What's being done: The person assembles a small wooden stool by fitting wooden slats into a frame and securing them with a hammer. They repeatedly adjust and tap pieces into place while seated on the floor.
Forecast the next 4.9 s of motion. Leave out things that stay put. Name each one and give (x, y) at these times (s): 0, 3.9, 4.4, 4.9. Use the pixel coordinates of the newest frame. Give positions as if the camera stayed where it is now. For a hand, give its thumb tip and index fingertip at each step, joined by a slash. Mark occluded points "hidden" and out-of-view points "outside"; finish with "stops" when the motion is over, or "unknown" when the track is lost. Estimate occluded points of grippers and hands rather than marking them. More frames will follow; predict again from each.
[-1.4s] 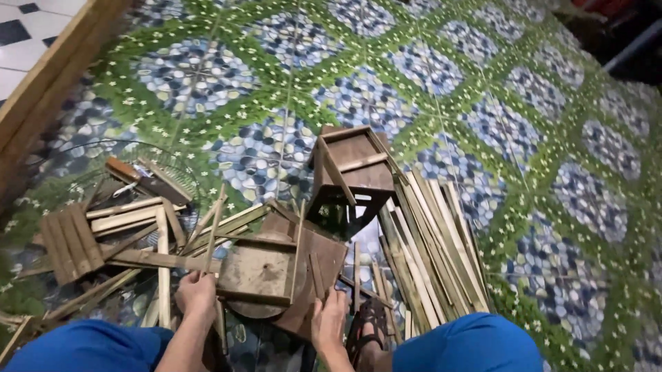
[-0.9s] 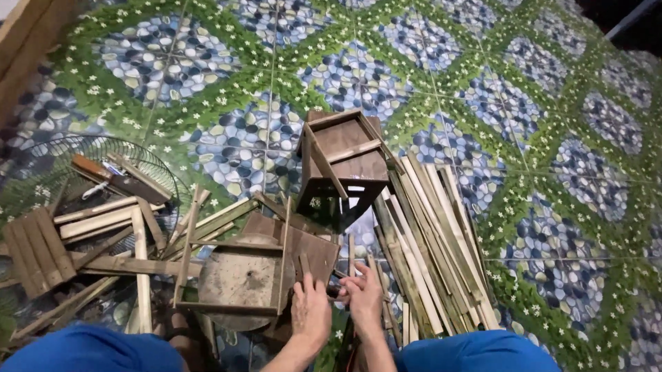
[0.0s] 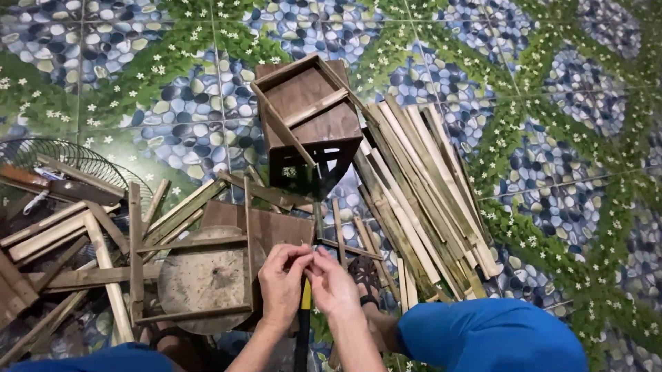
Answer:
yellow-handled claw hammer: (306, 291) hidden hidden (402, 223)

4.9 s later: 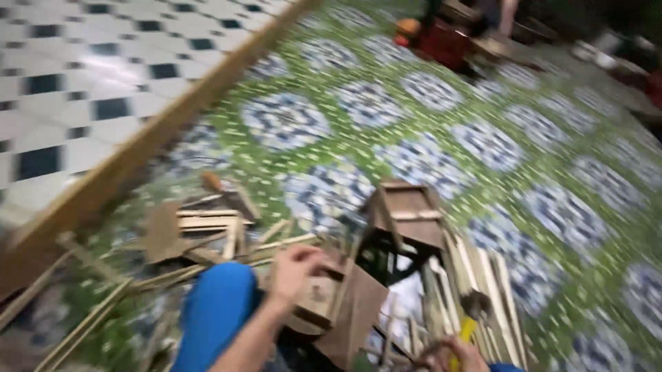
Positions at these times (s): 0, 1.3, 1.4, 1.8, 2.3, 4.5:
ladder-like wooden frame with two long rails: (316, 289) (316, 289) (316, 289) (316, 289) (314, 284) (412, 210)
yellow-handled claw hammer: (468, 325) (384, 354) (381, 353) (373, 351) (379, 347) (388, 348)
left hand: (325, 259)/(324, 256) (358, 327)/(361, 324) (358, 327)/(361, 326) (319, 272)/(320, 275) (283, 279)/(280, 281) (337, 237)/(339, 237)
right hand: (461, 346)/(458, 354) (358, 356)/(368, 357) (357, 359)/(366, 358) (350, 355)/(362, 363) (357, 354)/(368, 360) (368, 344)/(373, 346)

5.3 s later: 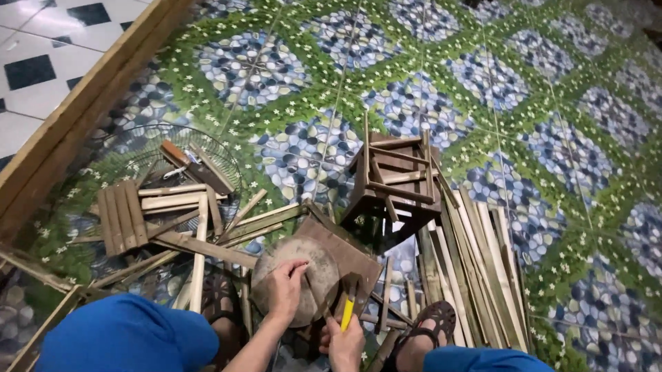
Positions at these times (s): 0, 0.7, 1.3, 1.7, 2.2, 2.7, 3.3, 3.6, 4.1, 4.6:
yellow-handled claw hammer: (348, 311) (345, 312) (345, 311) (344, 311) (342, 311) (341, 311) (341, 311) (342, 311) (345, 312) (347, 295)
right hand: (331, 320)/(334, 322) (331, 318)/(333, 319) (329, 318)/(332, 321) (330, 317)/(333, 321) (328, 317)/(332, 322) (328, 318)/(331, 322) (327, 318)/(331, 322) (327, 318)/(330, 321) (331, 317)/(334, 323) (338, 305)/(346, 302)

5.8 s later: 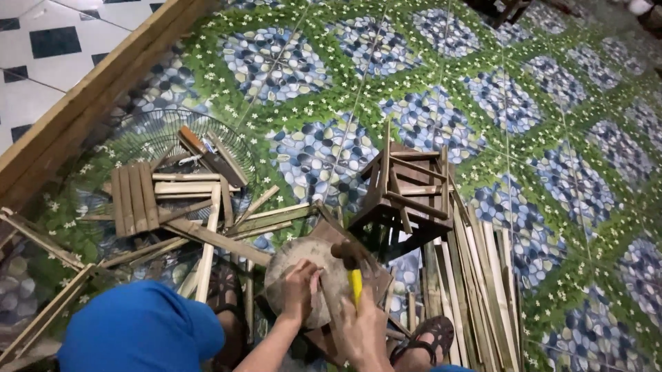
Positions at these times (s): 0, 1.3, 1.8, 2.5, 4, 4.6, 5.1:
yellow-handled claw hammer: (356, 282) (362, 300) (352, 282) (349, 277) (341, 290) (342, 292) (343, 283)
short wooden slat: (329, 300) (326, 295) (316, 294) stops
left hand: (318, 270)/(318, 278) (339, 318)/(337, 333) (318, 320)/(325, 336) (315, 320)/(322, 334) stops
right hand: (347, 299)/(351, 293) (357, 316)/(355, 321) (348, 300)/(351, 295) (343, 297)/(344, 292) (337, 307)/(341, 308) (335, 312)/(340, 314) (337, 300)/(340, 301)

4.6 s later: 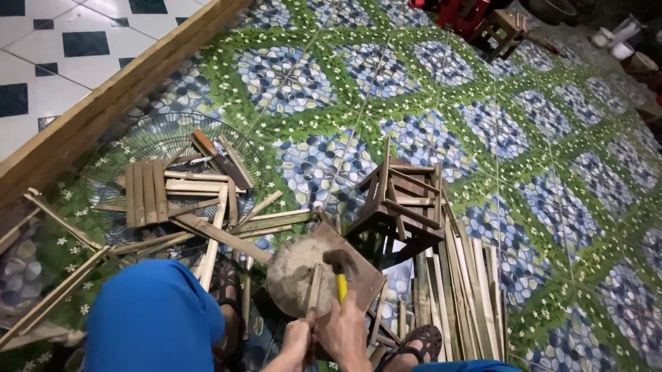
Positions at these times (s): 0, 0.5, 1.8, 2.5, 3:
yellow-handled claw hammer: (342, 285) (343, 278) (340, 301) (366, 295) (362, 297)
left hand: (314, 310)/(317, 329) (313, 311)/(317, 330) (310, 321)/(312, 335) (310, 301)/(306, 300) (309, 309)/(316, 321)
right hand: (336, 302)/(339, 305) (338, 293)/(340, 295) (335, 318)/(341, 314) (356, 305)/(359, 318) (350, 308)/(354, 322)

